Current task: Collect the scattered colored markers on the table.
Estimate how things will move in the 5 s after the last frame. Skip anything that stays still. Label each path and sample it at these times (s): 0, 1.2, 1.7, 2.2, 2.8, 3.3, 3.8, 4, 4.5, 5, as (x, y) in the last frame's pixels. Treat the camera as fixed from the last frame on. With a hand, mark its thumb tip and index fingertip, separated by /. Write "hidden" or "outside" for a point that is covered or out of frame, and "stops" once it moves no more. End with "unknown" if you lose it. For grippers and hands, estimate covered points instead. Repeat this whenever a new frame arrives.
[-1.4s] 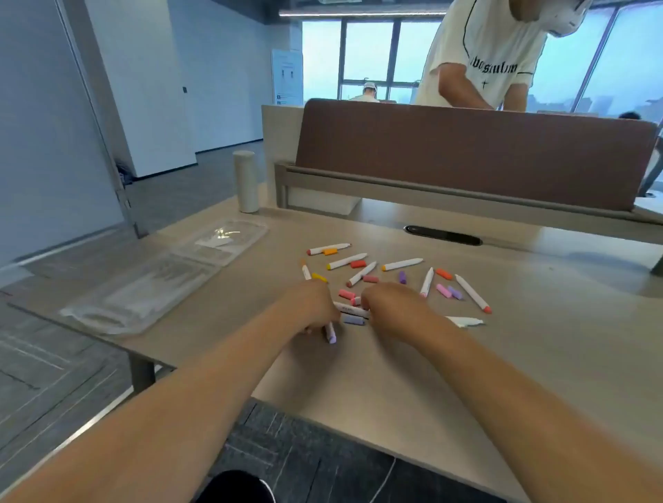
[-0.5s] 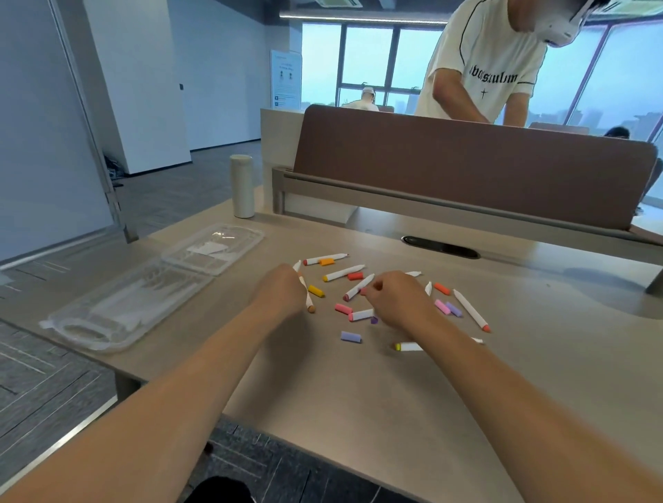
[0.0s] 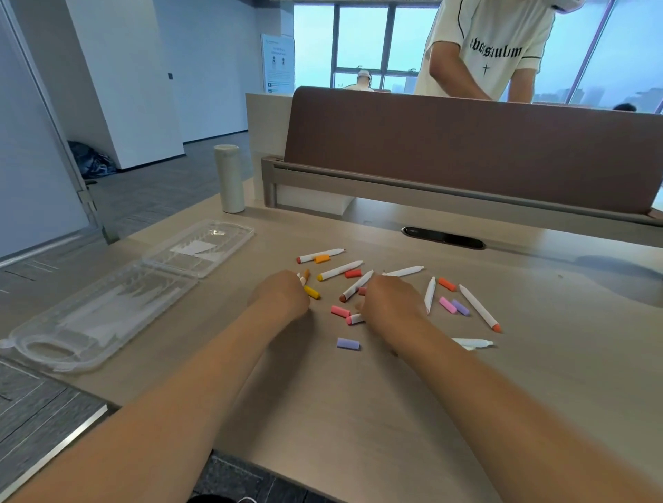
bunch of white markers: (301, 278) (405, 297) (451, 327) (449, 329) (421, 275) (392, 252) (355, 241) (341, 243) (353, 249) (365, 267)
bunch of white markers: hidden (480, 306) (515, 323) (516, 313) (475, 291) (438, 257) (411, 266) (407, 252) (407, 240) (403, 243)
white marker with orange end: (403, 272) (403, 272) (403, 272) (403, 272) (403, 272) (403, 272) (403, 272) (403, 272) (403, 272) (391, 264)
white marker with pink end: (430, 295) (430, 295) (430, 295) (430, 295) (430, 295) (430, 295) (426, 306) (420, 293) (417, 280) hidden
white marker with lime end: (471, 344) (471, 344) (503, 367) hidden hidden hidden hidden hidden hidden hidden
left hand: (296, 294)/(293, 283) (395, 303)/(393, 296) (449, 353)/(434, 332) (439, 338)/(431, 328) (422, 283)/(419, 295) (402, 256)/(399, 261) (358, 255)/(352, 255) (339, 260)/(332, 255) (340, 264)/(337, 261) (359, 278)/(348, 282)
right hand: (369, 304)/(376, 296) (488, 337)/(493, 304) (526, 356)/(529, 357) (520, 339)/(522, 339) (489, 318)/(493, 309) (456, 296)/(458, 296) (426, 299)/(425, 297) (415, 289)/(416, 288) (404, 262)/(409, 270) (411, 270)/(412, 268)

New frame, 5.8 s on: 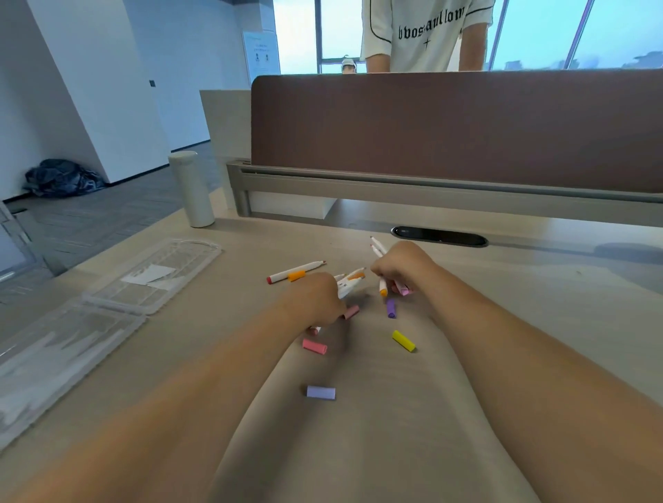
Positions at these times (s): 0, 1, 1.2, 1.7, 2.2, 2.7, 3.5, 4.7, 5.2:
bunch of white markers: (347, 284) (287, 247) (292, 250) (289, 264) (268, 257) (370, 256) (586, 350) (599, 384) (612, 382)
bunch of white markers: (380, 251) (332, 254) (322, 251) (312, 259) (310, 260) (421, 257) (645, 366) (649, 394) (660, 377)
white marker with yellow end: (314, 291) (314, 291) (314, 291) (314, 291) (320, 305) hidden hidden hidden hidden
white marker with orange end: (382, 286) (349, 292) (350, 293) hidden hidden hidden hidden hidden hidden
left hand: (340, 302)/(327, 302) (271, 266)/(271, 261) (278, 268)/(275, 262) (267, 289)/(261, 276) (257, 286)/(255, 283) (377, 284)/(368, 283) (600, 354)/(617, 376) (600, 355)/(560, 345) (393, 367)/(377, 379)
right hand: (381, 272)/(383, 288) (327, 272)/(327, 279) (322, 273)/(325, 281) (321, 285)/(324, 282) (314, 279)/(315, 260) (433, 294)/(434, 304) (647, 368)/outside (658, 341)/outside (434, 349)/(461, 374)

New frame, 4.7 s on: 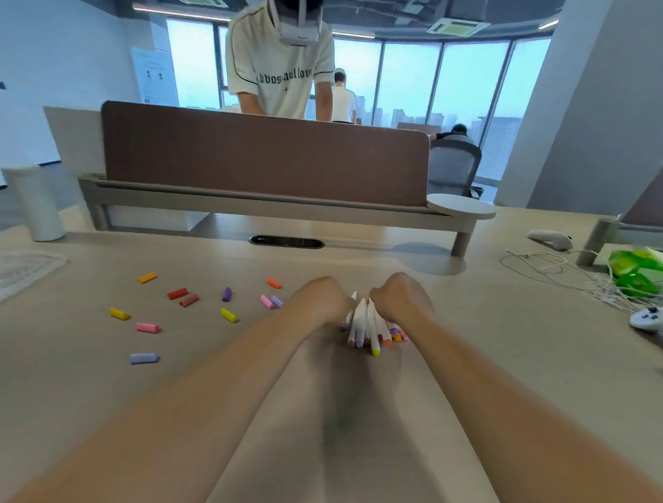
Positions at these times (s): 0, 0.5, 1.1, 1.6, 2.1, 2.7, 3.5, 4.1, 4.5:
left hand: (343, 302)/(329, 302) (196, 325)/(184, 337) (150, 336)/(143, 336) (141, 319)/(148, 309) (148, 313)/(146, 311) (118, 306)/(123, 302) (119, 304)/(104, 302) (107, 285)/(118, 277) (150, 275)/(145, 273)
right hand: (378, 290)/(381, 302) (235, 311)/(246, 323) (216, 315)/(224, 304) (211, 315)/(206, 304) (190, 298)/(188, 291) (190, 301)/(190, 303) (180, 293)/(174, 290) (173, 285)/(176, 285) (175, 276)/(166, 269)

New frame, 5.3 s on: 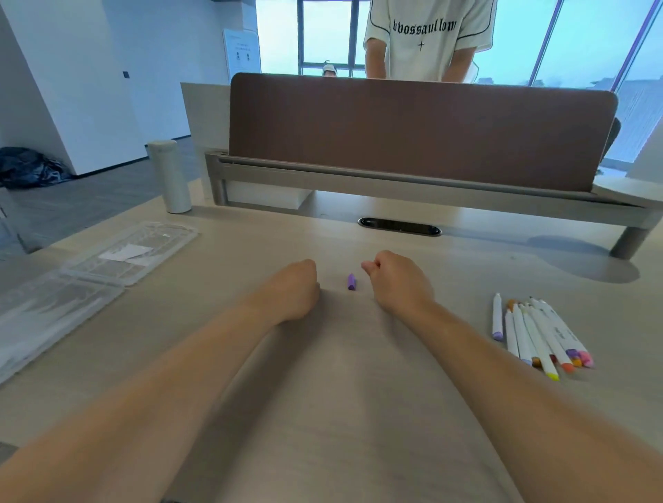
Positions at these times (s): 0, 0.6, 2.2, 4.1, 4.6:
left hand: (312, 279)/(306, 278) (359, 276)/(349, 271) (383, 276)/(384, 280) (547, 369)/(528, 367) (557, 402)/(539, 404)
right hand: (369, 260)/(379, 276) (386, 286)/(400, 281) (418, 287)/(410, 275) (585, 387)/(567, 374) (577, 394)/(571, 387)

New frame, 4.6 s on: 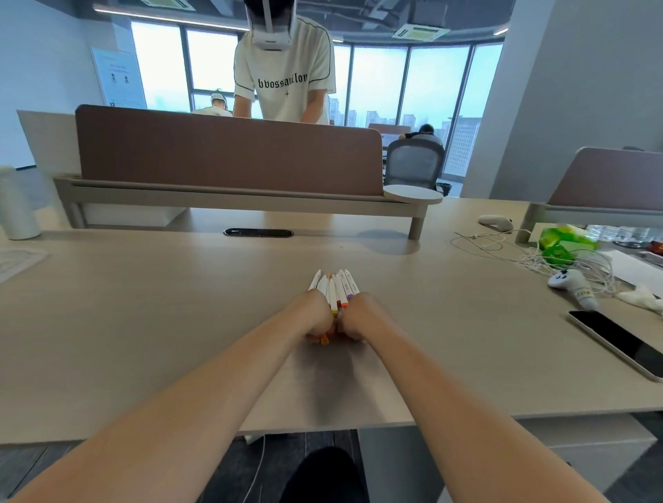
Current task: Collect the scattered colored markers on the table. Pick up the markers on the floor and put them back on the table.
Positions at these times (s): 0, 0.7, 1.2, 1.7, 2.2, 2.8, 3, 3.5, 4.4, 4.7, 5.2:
left hand: (324, 323)/(318, 329) (326, 317)/(320, 311) (266, 267)/(271, 267) (143, 308)/(151, 315) outside unknown
right hand: (341, 318)/(344, 316) (338, 331)/(340, 319) (286, 274)/(290, 286) (178, 314)/(182, 325) outside unknown

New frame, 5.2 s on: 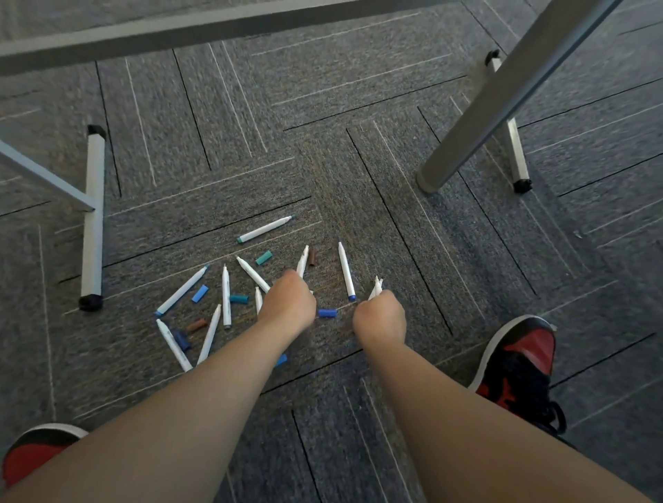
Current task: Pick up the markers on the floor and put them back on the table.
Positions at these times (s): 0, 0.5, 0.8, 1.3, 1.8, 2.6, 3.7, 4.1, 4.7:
bunch of white markers with cool-colored ends: (301, 267) (302, 260) (311, 256) (273, 239) (230, 271) (236, 272) (219, 311) (226, 315) (170, 329)
bunch of white markers with cool-colored ends: (376, 289) (377, 278) (357, 255) (332, 245) (265, 246) (248, 256) (251, 305) (244, 301) (220, 303)
white marker with blue end: (347, 272) (347, 272) (343, 261) (325, 256) hidden hidden hidden hidden hidden
white marker with navy end: (174, 345) (174, 345) (174, 345) (174, 345) (174, 345) (174, 345) (174, 345) (174, 345) (160, 328)
left hand: (297, 289)/(296, 288) (294, 273)/(293, 273) (298, 274)/(301, 273) (271, 242)/(266, 251) (221, 282)/(219, 287) (221, 285)/(219, 291) (199, 329)/(197, 330) (201, 334)/(207, 331) (159, 338)/(154, 344)
right hand: (370, 303)/(374, 303) (366, 288)/(375, 296) (355, 269)/(358, 272) (330, 260)/(339, 268) (269, 260)/(274, 261) (256, 268)/(263, 272) (259, 317)/(268, 316) (245, 312)/(257, 314) (220, 315)/(231, 312)

